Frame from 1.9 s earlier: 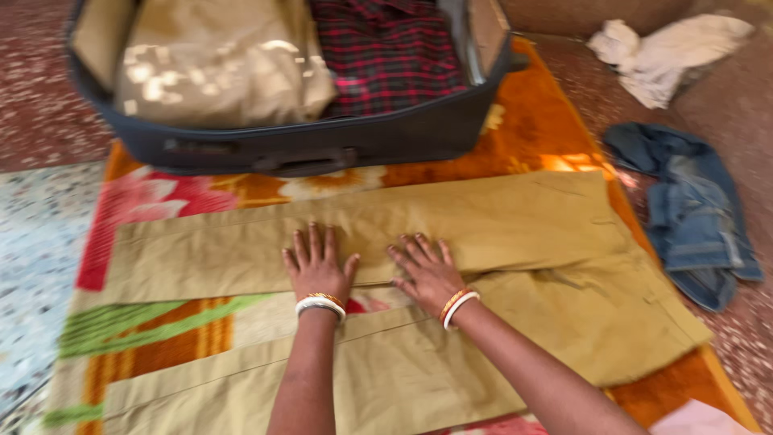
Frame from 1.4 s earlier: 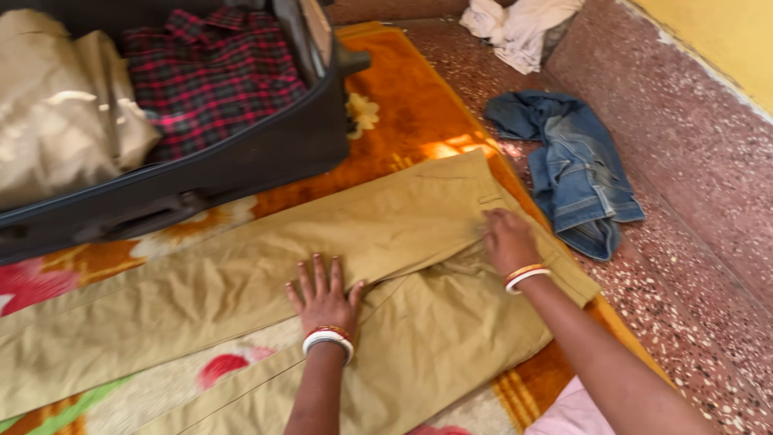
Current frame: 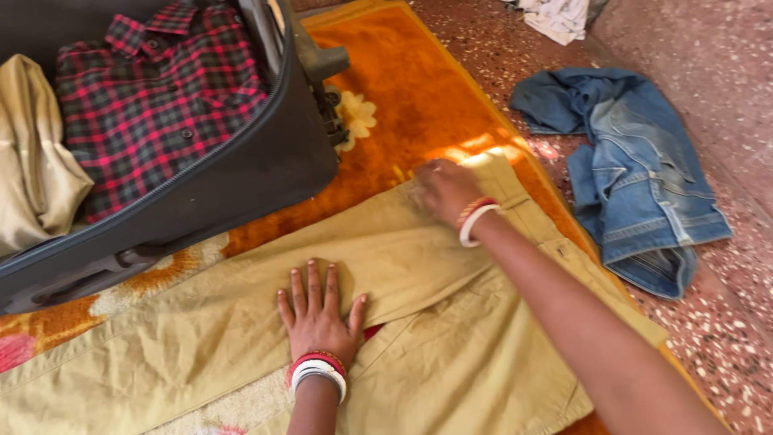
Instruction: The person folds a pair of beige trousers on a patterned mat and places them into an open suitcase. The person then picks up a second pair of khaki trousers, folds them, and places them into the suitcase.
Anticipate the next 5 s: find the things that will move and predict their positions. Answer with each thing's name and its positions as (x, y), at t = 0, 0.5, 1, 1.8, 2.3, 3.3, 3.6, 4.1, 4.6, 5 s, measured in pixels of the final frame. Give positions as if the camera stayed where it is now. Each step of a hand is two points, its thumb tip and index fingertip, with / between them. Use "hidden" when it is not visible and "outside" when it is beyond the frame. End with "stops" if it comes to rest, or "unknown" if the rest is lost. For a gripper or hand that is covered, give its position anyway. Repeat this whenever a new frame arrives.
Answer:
khaki trousers: (386, 290) (390, 290) (393, 285) (386, 290) (388, 309) (392, 361) (392, 361) (392, 361) (392, 361) (389, 397)
left hand: (364, 297)/(330, 264) (363, 297)/(330, 264) (363, 300)/(332, 265) (390, 335)/(355, 297) (426, 386)/(393, 343) (454, 414)/(419, 358) outside/(344, 401) outside outside outside
right hand: (421, 191)/(419, 173) (405, 187)/(412, 172) (525, 216)/(548, 210) (476, 301)/(489, 255) (588, 313)/(601, 284) (438, 363)/(435, 316) (437, 374)/(435, 328) outside/(305, 416) outside/(289, 430) outside/(291, 428)

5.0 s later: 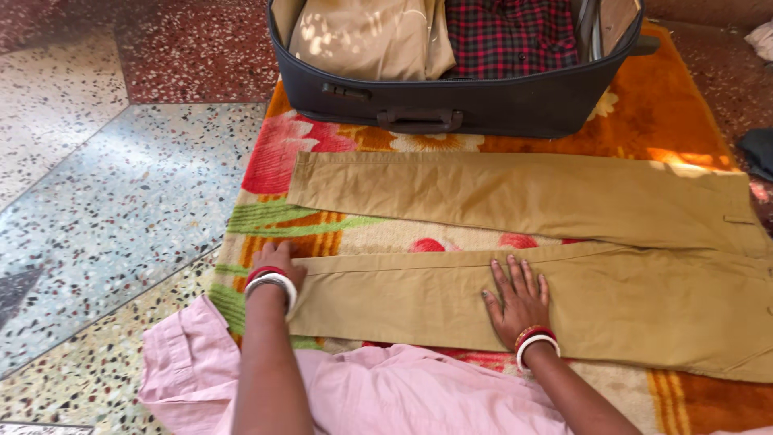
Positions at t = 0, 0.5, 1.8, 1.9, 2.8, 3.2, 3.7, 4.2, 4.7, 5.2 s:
khaki trousers: (568, 272) (551, 260) (551, 260) (551, 260) (551, 260) (551, 260) (551, 260) (551, 260) (551, 260) (567, 243)
left hand: (302, 267)/(292, 246) (323, 248)/(303, 222) (441, 248)/(418, 218) (473, 238)/(459, 205) (391, 170)/(375, 149) (330, 165)/(310, 149) (511, 191)/(498, 169) (506, 188)/(498, 165) stops
right hand: (486, 293)/(495, 260) (487, 295)/(496, 262) (481, 290)/(491, 258) (489, 271)/(495, 250) (521, 193)/(527, 168) (523, 195)/(529, 170) (519, 196)/(523, 172) (567, 202)/(566, 179) (677, 194)/(679, 174) (696, 198)/(717, 194)

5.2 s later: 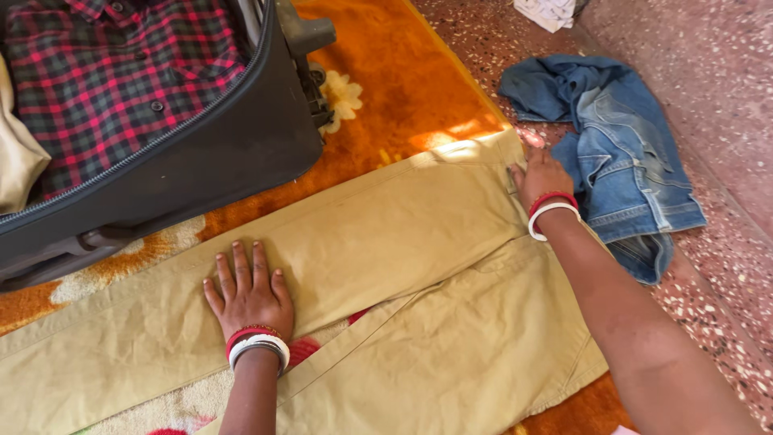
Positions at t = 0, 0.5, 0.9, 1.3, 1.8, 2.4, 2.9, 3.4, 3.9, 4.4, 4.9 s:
khaki trousers: (380, 314) (380, 316) (368, 322) (368, 322) (368, 322) (365, 300) (370, 332) (372, 373) (362, 385) (371, 358) (374, 350)
left hand: (275, 271)/(255, 240) (277, 272)/(256, 240) (272, 273)/(251, 241) (275, 272)/(254, 240) (278, 270)/(256, 239) (275, 270)/(233, 236) (251, 315)/(254, 299) outside outside outside/(409, 429) (413, 397)/(390, 365)
right hand: (513, 167)/(531, 155) (514, 157)/(523, 140) (465, 160)/(448, 141) (431, 198)/(432, 165) (443, 175)/(440, 149) (480, 183)/(473, 179) (544, 270)/(528, 264) (611, 367)/(593, 352) (614, 395)/(601, 371) (562, 381)/(573, 336) (567, 348)/(589, 308)

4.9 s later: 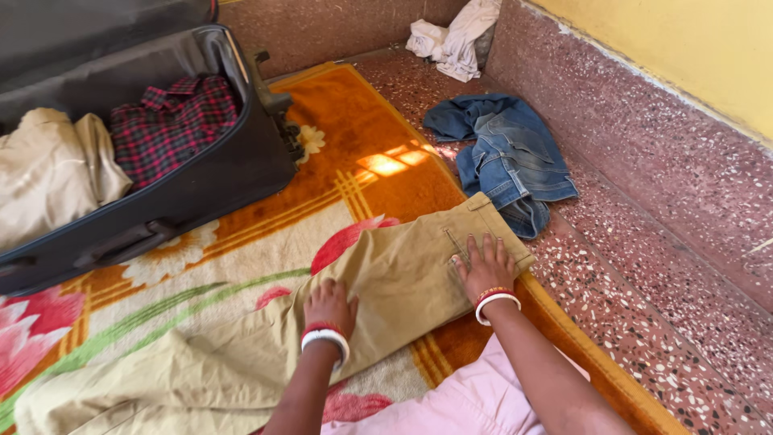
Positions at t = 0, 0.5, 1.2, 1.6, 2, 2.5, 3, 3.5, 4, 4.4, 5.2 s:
khaki trousers: (344, 302) (375, 306) (351, 321) (330, 313) (330, 313) (347, 303) (347, 302) (342, 312) (339, 319) (345, 318) (358, 325)
left hand: (357, 300)/(342, 283) (372, 233)/(361, 233) (390, 254)/(385, 225) (380, 331)/(365, 295) (252, 360)/(251, 340) (109, 412)/(107, 402) (68, 403)/(38, 396) (34, 392)/(13, 380) outside outside/(77, 425) outside/(57, 430)
right hand: (457, 258)/(472, 233) (454, 253)/(469, 225) (457, 260)/(472, 234) (457, 263)/(471, 235) (386, 309)/(385, 274) (262, 393)/(258, 373) (250, 397)/(236, 362) (245, 385)/(227, 352) outside/(224, 405) (247, 402)/(240, 380) (258, 328)/(258, 316)

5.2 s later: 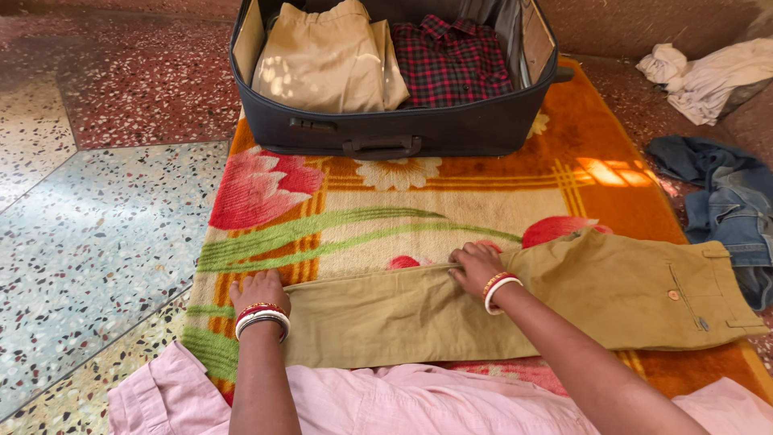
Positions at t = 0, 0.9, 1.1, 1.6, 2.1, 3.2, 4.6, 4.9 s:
khaki trousers: (513, 308) (496, 281) (497, 282) (486, 283) stops
left hand: (276, 291)/(275, 279) (263, 274)/(234, 272) (259, 277)/(237, 278) (278, 256)/(256, 235) (356, 275)/(342, 244) (472, 286)/(454, 254) (254, 289)/(228, 269) (233, 287)/(211, 280)
right hand: (452, 272)/(452, 262) (387, 285)/(392, 251) (381, 302)/(383, 267) (378, 301)/(380, 266) (387, 283)/(393, 250) (605, 288)/(623, 268) (343, 307)/(342, 271) (336, 299)/(335, 266)

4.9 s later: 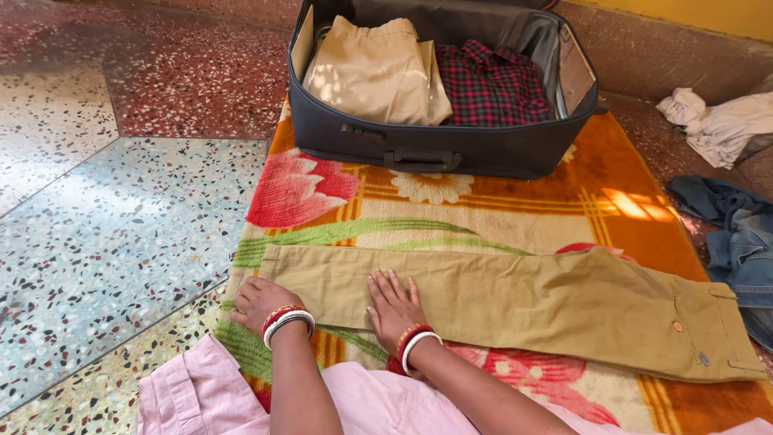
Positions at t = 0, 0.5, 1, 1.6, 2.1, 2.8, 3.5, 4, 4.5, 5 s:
khaki trousers: (513, 302) (531, 309) (559, 313) (571, 317) (570, 315) (570, 315) (569, 322) (554, 311) (562, 320) (571, 322)
left hand: (267, 289)/(245, 279) (297, 267)/(287, 266) (433, 289)/(419, 268) (419, 310)/(408, 277) (424, 318)/(411, 282) (417, 281)/(402, 252) (391, 295)/(364, 279) (382, 265)/(373, 263) (395, 262)/(376, 259) (543, 304)/(532, 287)
right hand: (370, 309)/(370, 277) (389, 324)/(377, 297) (456, 297)/(449, 286) (477, 316)/(471, 292) (446, 306)/(460, 272) (448, 307)/(460, 273) (448, 317)/(458, 284) (458, 326)/(459, 301) (460, 334)/(454, 313) (569, 343)/(556, 328)

